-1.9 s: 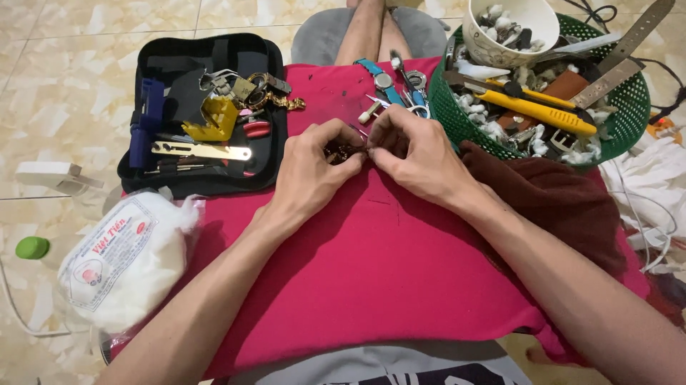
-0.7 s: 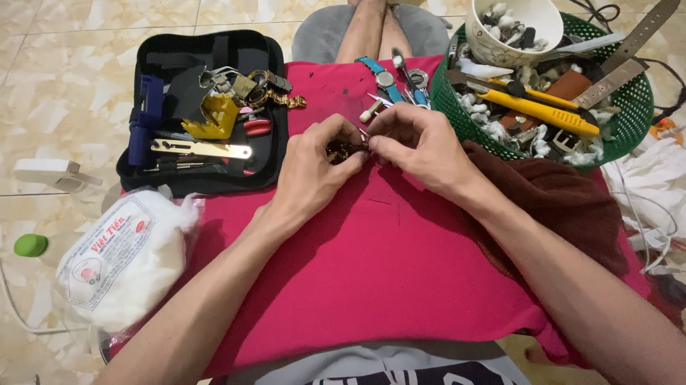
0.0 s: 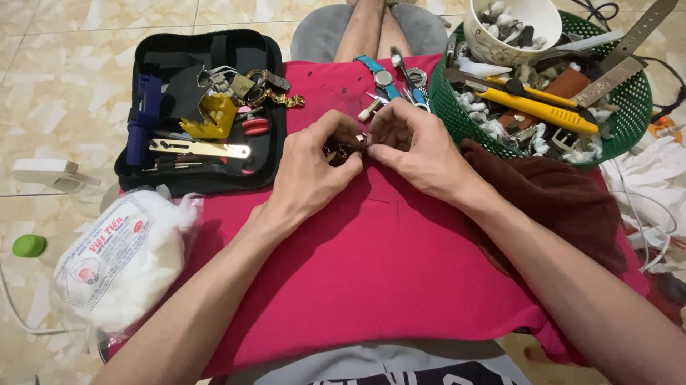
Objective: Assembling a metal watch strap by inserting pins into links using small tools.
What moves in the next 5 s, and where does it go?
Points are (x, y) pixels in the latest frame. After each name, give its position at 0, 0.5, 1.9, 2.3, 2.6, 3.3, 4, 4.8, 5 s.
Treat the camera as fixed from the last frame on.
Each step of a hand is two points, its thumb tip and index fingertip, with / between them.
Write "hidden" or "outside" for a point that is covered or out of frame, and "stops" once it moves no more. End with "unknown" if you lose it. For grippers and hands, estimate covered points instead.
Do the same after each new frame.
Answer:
metal link watch strap: (340, 150) (343, 149) (339, 147) (337, 146) (337, 146) (336, 147) (338, 147) (339, 145) (329, 140)
small watchmaker's hammer: (371, 110) (371, 110) (377, 115) (367, 124) (372, 122) (368, 130) (371, 123) (376, 110) (377, 110)
left hand: (357, 157)/(361, 135) (359, 155)/(374, 133) (356, 151)/(360, 133) (353, 150)/(351, 140) (353, 149)/(350, 142) (353, 152)/(350, 146) (352, 151)/(351, 146) (358, 147)/(356, 141) (362, 131)/(364, 129)
right hand: (376, 150)/(371, 134) (376, 149)/(376, 133) (391, 126)/(394, 121) (388, 127)/(386, 130) (397, 126)/(391, 128) (388, 132)/(385, 133) (390, 130)/(385, 130) (398, 120)/(391, 115) (397, 121)/(391, 113)

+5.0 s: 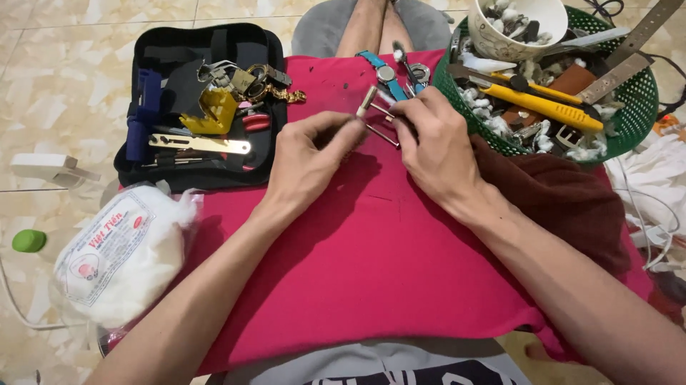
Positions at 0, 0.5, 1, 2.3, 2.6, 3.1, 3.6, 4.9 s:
metal link watch strap: (328, 137) (326, 133) (326, 129) (325, 134) (326, 134) (330, 138) (332, 141) (338, 147)
left hand: (361, 128)/(364, 126) (343, 119)/(349, 110) (347, 128)/(347, 108) (352, 135)/(353, 119) (348, 132)/(353, 118) (356, 136)/(357, 118) (359, 138)/(361, 124) (361, 148)/(364, 135)
right hand: (397, 118)/(391, 110) (379, 131)/(375, 126) (378, 133)/(375, 127) (375, 148)/(357, 130) (375, 138)/(366, 139) (380, 134)/(370, 115) (380, 135)/(372, 112) (381, 147)/(370, 134)

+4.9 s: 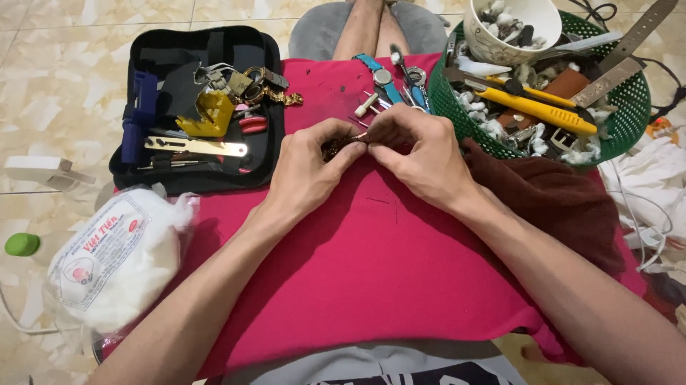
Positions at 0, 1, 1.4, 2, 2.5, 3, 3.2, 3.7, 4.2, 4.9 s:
thin strap pin: (377, 200) (377, 200) (373, 200) (369, 150) (367, 128) (365, 127) (364, 134) (362, 136) hidden hidden
right hand: (379, 146)/(368, 133) (385, 160)/(369, 159) (376, 201)/(383, 196) (381, 159)/(368, 149) (375, 134)/(366, 119) (375, 131)/(367, 116) (372, 137)/(363, 121) (371, 137)/(363, 123) (363, 137)/(350, 129) (375, 138)/(366, 133)

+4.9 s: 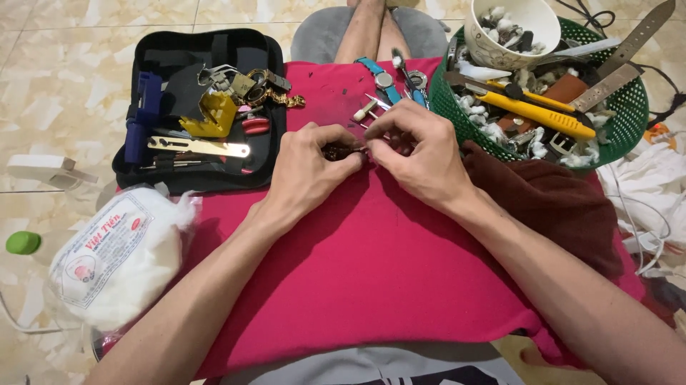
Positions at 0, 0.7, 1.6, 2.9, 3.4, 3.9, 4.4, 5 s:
left hand: (361, 156)/(358, 147) (359, 156)/(358, 149) (359, 155)/(358, 149) (361, 152)/(360, 147) (359, 150)/(359, 142) (355, 146)/(356, 141) (355, 147)/(356, 140) (350, 140)/(351, 135)
right hand: (377, 142)/(368, 136) (373, 146)/(366, 136) (370, 146)/(364, 139) (373, 144)/(360, 139) (390, 131)/(390, 123) (386, 129)/(388, 126) (391, 126)/(397, 123) (389, 123)/(388, 122)

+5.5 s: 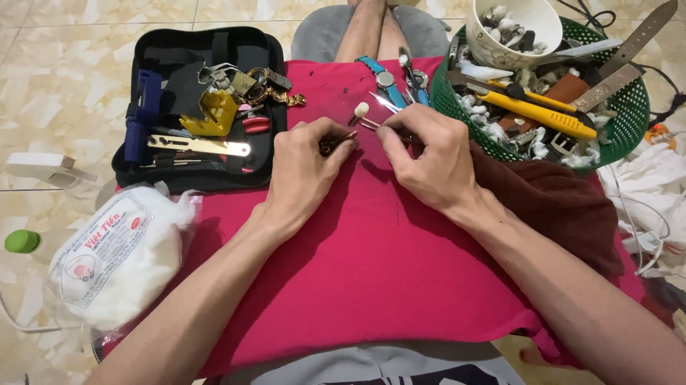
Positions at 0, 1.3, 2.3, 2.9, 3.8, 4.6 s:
metal link watch strap: (332, 142) (333, 144) (332, 145) (333, 145) (331, 137) (324, 127)
small watchmaker's hammer: (368, 120) (365, 125) (363, 130) (366, 128) (382, 97) (379, 105)
left hand: (351, 144)/(350, 136) (353, 148)/(347, 137) (354, 148)/(348, 136) (353, 148)/(348, 136) (354, 133)/(356, 131) (314, 114)/(327, 104)
right hand: (387, 125)/(383, 134) (387, 128)/(384, 137) (389, 124)/(386, 134) (384, 132)/(383, 139) (403, 114)/(396, 100) (384, 141)/(366, 137)

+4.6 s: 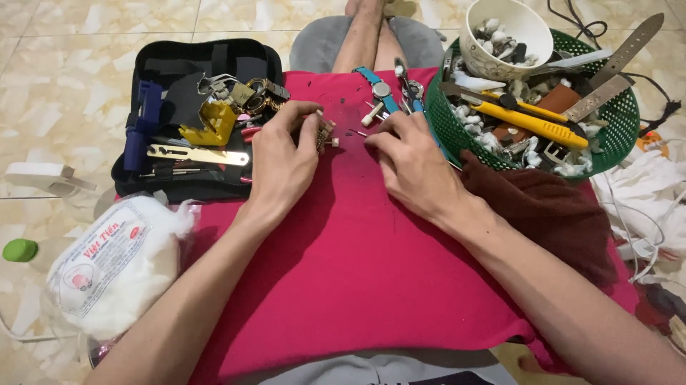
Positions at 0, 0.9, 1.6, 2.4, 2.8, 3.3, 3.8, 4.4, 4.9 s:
metal link watch strap: (324, 134) (329, 145) (339, 154) (329, 147) (329, 146) (330, 146) stops
left hand: (313, 120)/(326, 111) (342, 147)/(350, 134) (351, 153)/(357, 144) (350, 147)/(355, 135) (351, 146)/(356, 134) (349, 146)/(354, 135) (355, 153)/(357, 143) (357, 156)/(359, 146) (354, 151)/(356, 142)
right hand: (383, 147)/(365, 143) (392, 127)/(377, 131) (391, 120)/(379, 129) (386, 131)/(379, 114) (382, 140)/(385, 115) (374, 147)/(379, 120) (370, 152)/(377, 124) (370, 153)/(372, 129) (374, 144)/(368, 129)

